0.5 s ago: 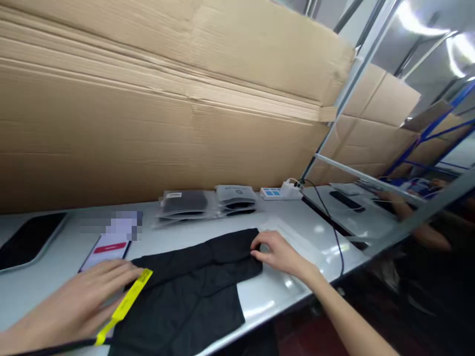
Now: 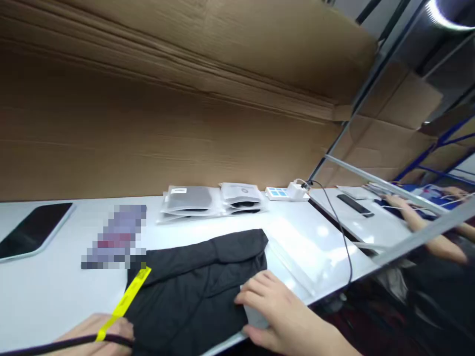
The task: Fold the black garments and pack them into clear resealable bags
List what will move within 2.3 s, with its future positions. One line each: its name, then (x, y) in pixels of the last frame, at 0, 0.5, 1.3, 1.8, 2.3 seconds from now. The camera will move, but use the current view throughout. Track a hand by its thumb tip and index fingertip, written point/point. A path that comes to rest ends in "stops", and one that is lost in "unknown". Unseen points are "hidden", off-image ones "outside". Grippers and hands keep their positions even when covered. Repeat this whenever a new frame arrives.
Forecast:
black garment: (194, 289) (198, 269) (200, 262) stops
right hand: (247, 335)/(236, 312) (241, 258)/(237, 249) (265, 259)/(272, 239) (259, 248)/(268, 235) (260, 243)/(269, 230)

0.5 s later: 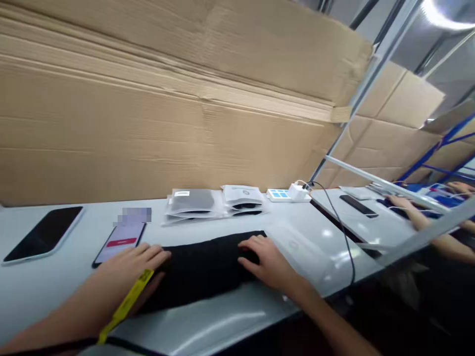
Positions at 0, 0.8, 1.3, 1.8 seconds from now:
right hand: (243, 257)/(239, 249) (267, 258)/(274, 240) (261, 248)/(270, 236) (261, 242)/(270, 230)

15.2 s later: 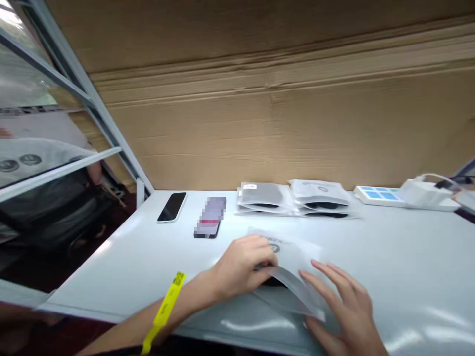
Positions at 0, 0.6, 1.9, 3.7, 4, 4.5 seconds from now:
black garment: (273, 282) (294, 277) (275, 195) stops
clear resealable bag with logo: (288, 272) (302, 276) (276, 186) stops
black garment: (325, 205) (325, 205) (322, 210) (290, 279) (280, 276) (266, 273)
clear resealable bag with logo: (321, 193) (321, 193) (324, 201) (357, 300) (410, 302) (421, 305)
left hand: (276, 265)/(273, 274) (269, 279)/(289, 263) (269, 210)/(273, 184) (301, 283)/(298, 281) unknown
right hand: (313, 302)/(301, 274) (323, 288)/(304, 261) (344, 207)/(344, 213) (379, 286)/(386, 310) (438, 297)/(441, 311) (280, 299)/(275, 276)

